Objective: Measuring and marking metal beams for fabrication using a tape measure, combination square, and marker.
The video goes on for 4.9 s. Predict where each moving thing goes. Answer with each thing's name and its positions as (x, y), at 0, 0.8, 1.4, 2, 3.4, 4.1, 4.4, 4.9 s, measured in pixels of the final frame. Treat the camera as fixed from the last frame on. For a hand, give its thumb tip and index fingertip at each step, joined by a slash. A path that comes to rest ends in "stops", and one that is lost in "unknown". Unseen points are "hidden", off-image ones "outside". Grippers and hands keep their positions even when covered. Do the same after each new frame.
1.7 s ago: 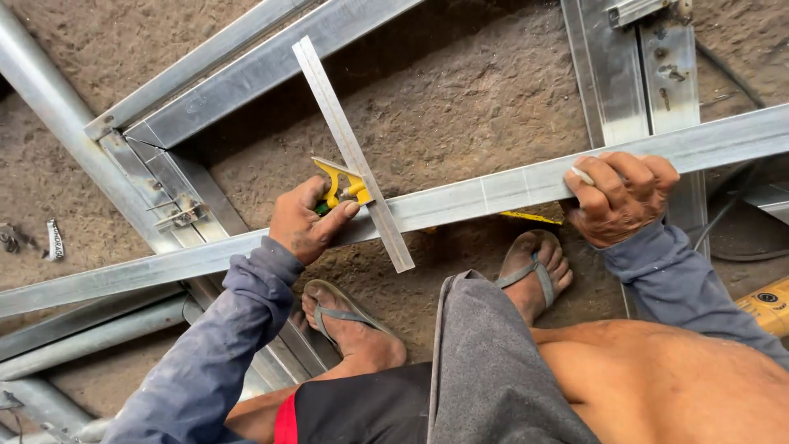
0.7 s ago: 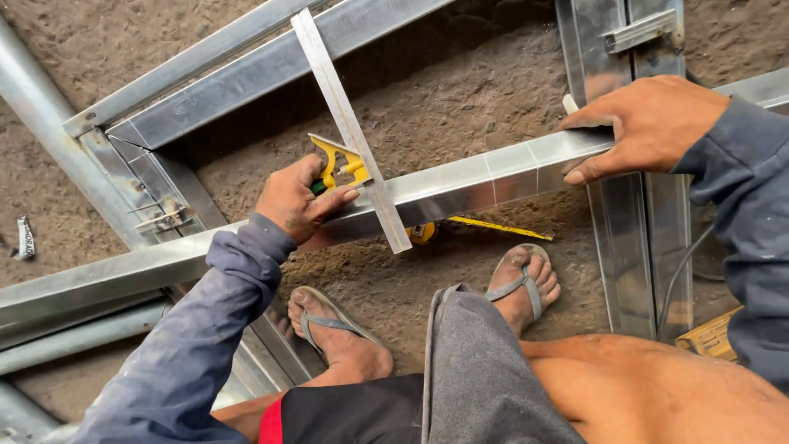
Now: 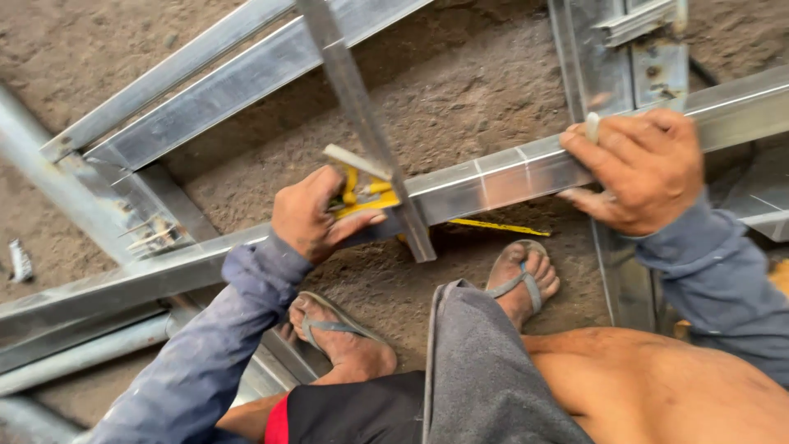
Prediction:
long rectangular steel tube: (456, 194) (488, 187) (486, 159) (484, 181) (495, 198) (510, 172) (497, 166) (562, 190)
yellow combination square with steel ruler: (370, 183) (369, 182) (379, 186) (373, 186) (389, 229) (405, 238) (406, 212) (411, 144)
white chalk marker: (592, 126) (646, 173) hidden hidden hidden hidden hidden hidden
left hand: (374, 214)/(343, 192) (376, 231)/(344, 193) (378, 243)/(349, 201) (356, 223)/(349, 186) (378, 262)/(359, 240) (359, 238)/(367, 226) (371, 213)/(370, 202) (428, 193)/(404, 198)
right hand: (557, 179)/(567, 131) (598, 223)/(611, 200) (571, 194)/(581, 194) (628, 163)/(622, 102) (609, 142)/(630, 130) (667, 136)/(660, 81) (685, 132)/(679, 55) (608, 204)/(717, 130)

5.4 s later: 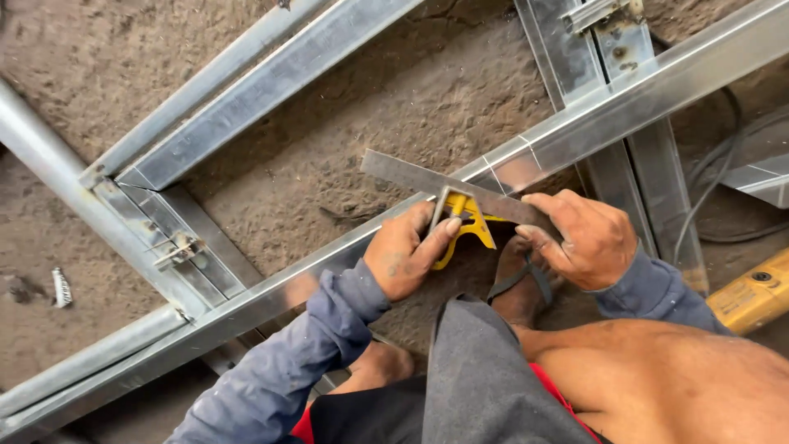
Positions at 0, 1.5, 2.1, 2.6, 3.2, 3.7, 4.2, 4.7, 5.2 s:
long rectangular steel tube: (475, 183) (475, 183) (475, 183) (475, 183) (498, 169) (516, 153) (495, 177) (487, 179) (483, 179)
yellow combination square with steel ruler: (464, 210) (421, 176) (525, 184) (515, 215) (524, 211) (528, 198) (538, 215) (534, 214) (524, 215)
left hand: (456, 224)/(445, 233) (439, 174)/(423, 183) (543, 145)/(466, 157) (466, 208)/(450, 200) (468, 229)/(491, 199) (475, 226)/(495, 180) (477, 226)/(507, 199) (495, 232)/(516, 202) (491, 223)/(507, 199)
right hand: (520, 230)/(524, 196) (509, 233)/(515, 197) (600, 213)/(534, 167) (497, 234)/(492, 239) (507, 214)/(503, 225) (534, 197)/(518, 207) (533, 219)/(538, 203) (534, 216)/(543, 203) (527, 218)/(536, 209)

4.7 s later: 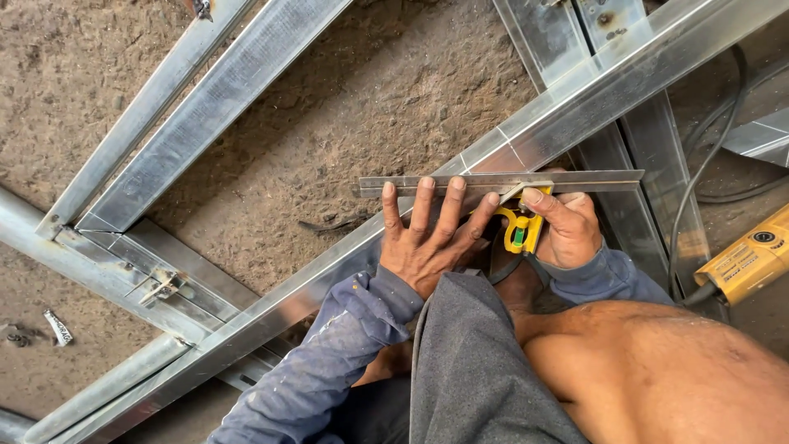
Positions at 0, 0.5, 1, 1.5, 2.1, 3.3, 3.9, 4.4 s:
long rectangular steel tube: (462, 170) (457, 172) (456, 175) (454, 173) (450, 179) (453, 187) (454, 181) (457, 176)
yellow combination square with steel ruler: (520, 201) (509, 204) (505, 209) (505, 209) (501, 214) (513, 209) (517, 205) (519, 202)
left hand: (480, 229)/(496, 197) (473, 222)/(486, 196) (474, 222)/(490, 196) (479, 224)/(486, 196) (473, 221)/(483, 198) (480, 213)/(497, 191) stops
right hand: (521, 200)/(529, 183) (513, 203)/(522, 191) (509, 207)/(517, 195) (507, 205)/(518, 193) (509, 211)/(516, 199) (563, 201)/(540, 172) (564, 195)/(542, 171) (562, 193)/(545, 163)

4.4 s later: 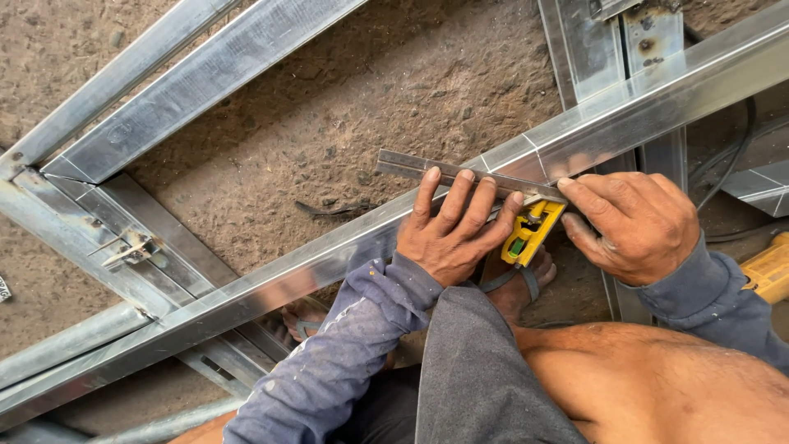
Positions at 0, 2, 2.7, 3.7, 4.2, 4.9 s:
long rectangular steel tube: (475, 175) (502, 167) (496, 170) (484, 158) stops
yellow combination square with steel ruler: (533, 212) (542, 214) (547, 216) (543, 199) (543, 201) (538, 203)
left hand: (489, 212)/(520, 194) (497, 215)/(533, 192) (500, 222)/(529, 198) (499, 200)/(530, 181) stops
right hand: (574, 210)/(567, 178) (630, 257)/(639, 254) (533, 199)/(534, 180) (587, 189)/(574, 168) (586, 188)/(572, 169) (582, 191)/(568, 173)

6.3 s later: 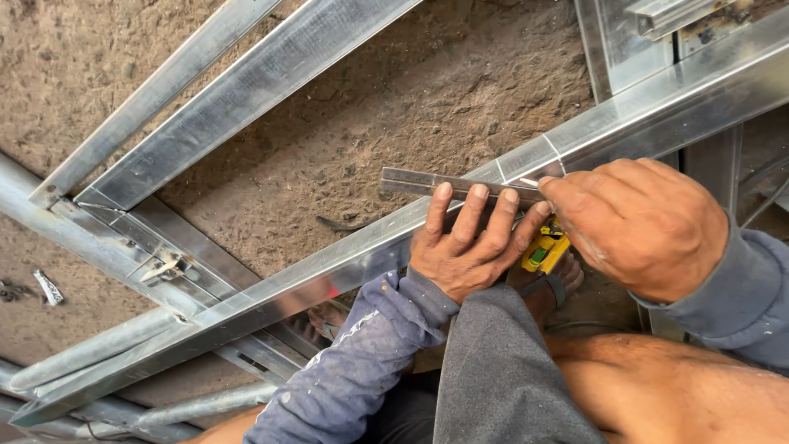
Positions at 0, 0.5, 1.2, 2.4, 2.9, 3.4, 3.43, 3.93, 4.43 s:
long rectangular steel tube: (487, 176) (487, 179) (486, 170) (483, 199) (486, 202) (488, 202) (487, 204) (468, 196) (508, 286)
yellow combination square with steel ruler: (540, 222) (531, 234) (537, 221) (571, 235) (564, 278) (560, 277) (560, 278) (557, 277) (603, 263)
white chalk marker: (529, 183) (511, 188) (524, 179) (646, 201) (628, 242) (629, 239) (628, 238) (631, 239) (704, 222)
left hand: (515, 214)/(543, 203) (521, 217)/(536, 202) (518, 215)/(542, 201) (429, 250)/(397, 197) (433, 249)/(417, 229) (432, 221)/(425, 219) (434, 220)/(428, 219) (416, 194)/(404, 201) (526, 386)/(529, 315)
right hand: (562, 209)/(547, 177) (542, 213)/(521, 188) (559, 203)/(540, 176) (617, 233)/(643, 215) (605, 273)/(626, 257) (602, 267)/(624, 257) (602, 267)/(623, 257) (606, 267)/(626, 259) (663, 234)/(709, 248)

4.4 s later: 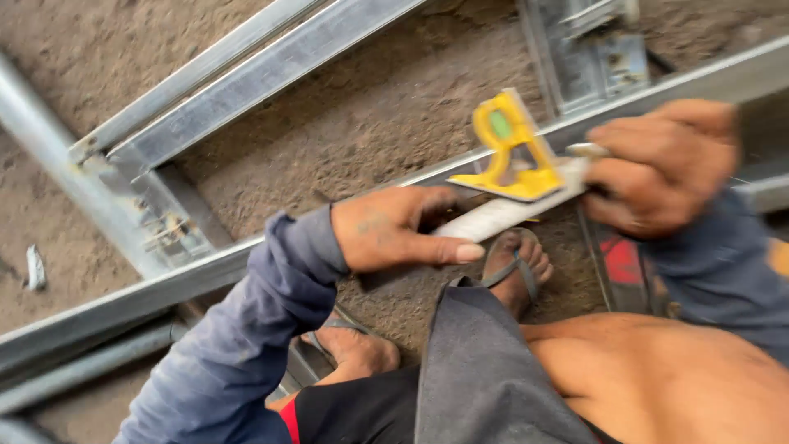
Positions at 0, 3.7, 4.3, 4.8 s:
long rectangular steel tube: (450, 179) (519, 172) (482, 159) (471, 144)
yellow combination square with steel ruler: (518, 173) outside (577, 96) (535, 68)
white chalk marker: (584, 150) (769, 186) (720, 131) (677, 82)
left hand: (459, 247)/(472, 226) (441, 212)/(447, 187) (481, 126)/(496, 105) (511, 71)/(506, 89)
right hand: (565, 169)/(589, 166) outside (588, 99)/(584, 115) (658, 90)/(675, 66)

